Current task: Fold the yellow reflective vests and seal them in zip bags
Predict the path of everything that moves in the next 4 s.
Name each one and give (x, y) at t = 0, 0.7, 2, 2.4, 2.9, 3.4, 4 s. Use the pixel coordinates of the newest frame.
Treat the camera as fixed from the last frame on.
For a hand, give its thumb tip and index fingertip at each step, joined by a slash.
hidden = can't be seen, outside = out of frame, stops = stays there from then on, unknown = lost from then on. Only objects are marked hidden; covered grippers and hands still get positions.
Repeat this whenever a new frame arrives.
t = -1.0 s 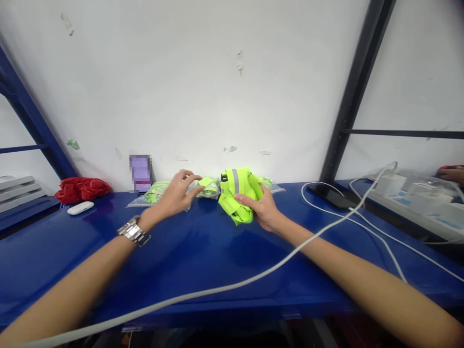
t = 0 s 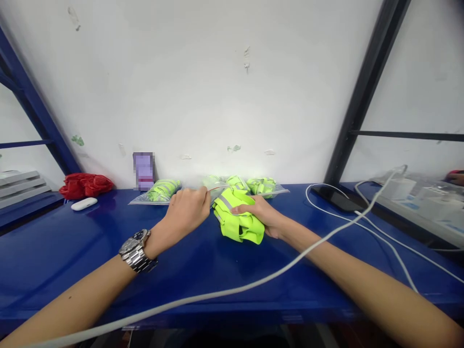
yellow reflective vest: (238, 216) (242, 229) (249, 239) (246, 237) (249, 221) (244, 232) (241, 228)
clear zip bag: (212, 192) (176, 214) (194, 219) (196, 212) (205, 210) (197, 212) (194, 217)
left hand: (210, 195)/(201, 203) (218, 236)/(227, 200) (225, 250)/(249, 200) (223, 240)/(255, 208) (228, 240)/(234, 199) (232, 231)/(241, 212) (235, 237)/(237, 213)
right hand: (230, 213)/(229, 206) (235, 228)/(229, 221) (232, 227)/(235, 225) (231, 214)/(236, 216) (233, 210)/(236, 211) (230, 210)/(235, 206) (238, 236)/(226, 209)

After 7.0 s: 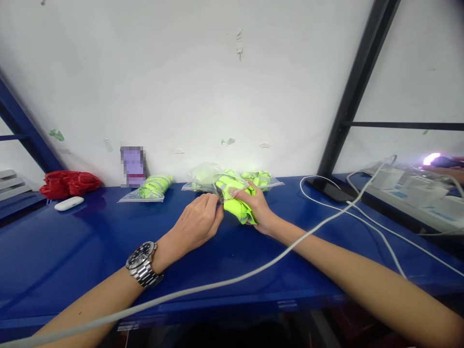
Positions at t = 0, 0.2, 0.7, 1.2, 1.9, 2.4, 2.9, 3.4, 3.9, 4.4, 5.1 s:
yellow reflective vest: (236, 197) (235, 198) (235, 198) (235, 199) (231, 208) (230, 210) stops
clear zip bag: (207, 182) (208, 182) (208, 189) (207, 193) (206, 202) (206, 206) (202, 204) (199, 206) (201, 206) stops
left hand: (221, 208)/(220, 210) (220, 206)/(221, 211) (220, 213)/(217, 226) (228, 223)/(223, 235) (223, 224)/(226, 185) (223, 218)/(222, 189) (222, 216)/(230, 189) (223, 222)/(232, 191) (221, 227)/(234, 195) (224, 217)/(230, 189) (231, 226)/(238, 198)
right hand: (232, 191)/(237, 185) (230, 191)/(236, 185) (230, 191)/(233, 188) (229, 195)/(237, 190) (220, 209)/(231, 191) (240, 214)/(233, 195) (225, 221)/(237, 196) (224, 217)/(239, 190) (225, 217)/(230, 192) (235, 212)/(228, 189) (231, 223)/(222, 189)

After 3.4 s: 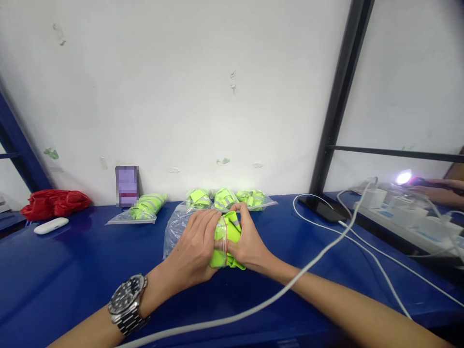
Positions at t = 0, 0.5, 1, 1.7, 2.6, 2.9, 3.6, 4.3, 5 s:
yellow reflective vest: (225, 241) (224, 240) (226, 238) (224, 240) (214, 237) (219, 239) (222, 250) (224, 238) (222, 244)
clear zip bag: (193, 232) (195, 232) (198, 232) (198, 232) (207, 233) (214, 240) (223, 252) (222, 241) (221, 246)
left hand: (217, 248)/(226, 217) (215, 254)/(228, 220) (218, 243)/(224, 215) (225, 253)/(232, 224) (218, 252)/(212, 211) (222, 250)/(223, 216) (224, 254)/(235, 232) (227, 250)/(232, 221) (227, 248)/(234, 229)
right hand: (218, 244)/(233, 215) (219, 243)/(224, 216) (229, 240)/(222, 213) (225, 250)/(216, 213) (227, 256)/(214, 218) (215, 245)/(220, 222) (223, 250)/(217, 227) (222, 250)/(222, 224) (222, 244)/(228, 234)

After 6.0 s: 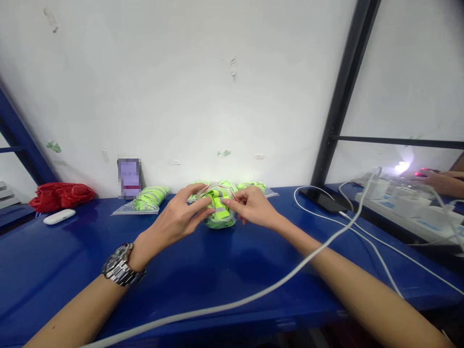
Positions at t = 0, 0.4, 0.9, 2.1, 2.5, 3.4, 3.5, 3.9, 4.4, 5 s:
yellow reflective vest: (218, 209) (226, 220) (217, 221) (226, 210) stops
clear zip bag: (218, 208) (225, 216) (217, 215) (226, 206) stops
left hand: (207, 210)/(211, 204) (208, 194)/(205, 194) (206, 184)/(197, 185) (204, 189)/(198, 184) (207, 183)/(196, 184) (197, 181)/(195, 184) (197, 181)/(195, 185) (197, 182)/(195, 186) (203, 185)/(202, 186) (201, 184)/(199, 188)
right hand: (222, 202)/(241, 214) (238, 199)/(227, 199) (233, 197)/(241, 196) (245, 183)/(245, 183) (242, 181)/(244, 183) (242, 179)/(243, 183) (242, 180)/(244, 183) (242, 181)/(245, 186) (238, 183)/(239, 186) (236, 184)/(237, 187)

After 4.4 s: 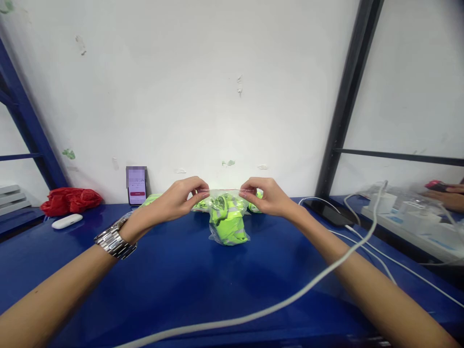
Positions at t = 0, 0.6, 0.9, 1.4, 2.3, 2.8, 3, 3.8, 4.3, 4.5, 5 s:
yellow reflective vest: (228, 220) (228, 220) (227, 225) (227, 226) (223, 229) (222, 229) (222, 229) (221, 228) (221, 232) (228, 220) (234, 212)
clear zip bag: (228, 217) (228, 218) (227, 221) (227, 222) (223, 226) (222, 227) (222, 226) (221, 225) (221, 227) (227, 214) (234, 205)
left hand: (209, 195)/(208, 195) (207, 194)/(204, 198) (207, 196)/(205, 198) (212, 195)/(209, 199) (218, 198)/(216, 201) (216, 200)/(213, 204) (218, 200)/(215, 204) (204, 195)/(201, 199) (196, 191)/(195, 194) (195, 208)/(197, 206) (210, 224)/(203, 236)
right hand: (242, 194)/(243, 196) (240, 195)/(241, 198) (241, 195)/(240, 197) (235, 197)/(237, 199) (229, 199)/(231, 202) (230, 201)/(231, 206) (226, 202)/(230, 206) (238, 196)/(237, 201) (245, 197)/(242, 199) (248, 186)/(247, 190) (254, 174)/(260, 180)

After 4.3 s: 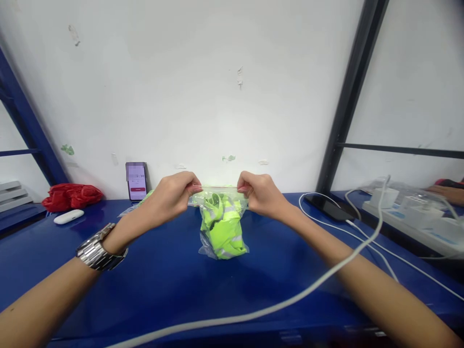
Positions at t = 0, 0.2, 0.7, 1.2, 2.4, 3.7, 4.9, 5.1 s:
yellow reflective vest: (223, 227) (230, 215) (236, 207) (230, 215) (222, 168) (228, 219) stops
clear zip bag: (223, 222) (230, 209) (236, 200) (229, 211) (224, 165) (228, 223) stops
zip bag packed with a yellow vest: (202, 198) (202, 198) (202, 198) (202, 198) (189, 206) (180, 202) stops
left hand: (198, 186)/(197, 189) (197, 203)/(199, 201) (213, 220)/(205, 231) (186, 203)/(190, 193) (186, 213)/(183, 213) (208, 235)/(202, 248) (223, 240)/(217, 253) (223, 241)/(221, 252)
right hand: (248, 193)/(244, 194) (250, 181)/(250, 185) (257, 168)/(263, 175) (249, 181)/(254, 185) (236, 160)/(231, 166) (231, 240)/(240, 247) (224, 245)/(226, 250) (230, 244)/(229, 248)

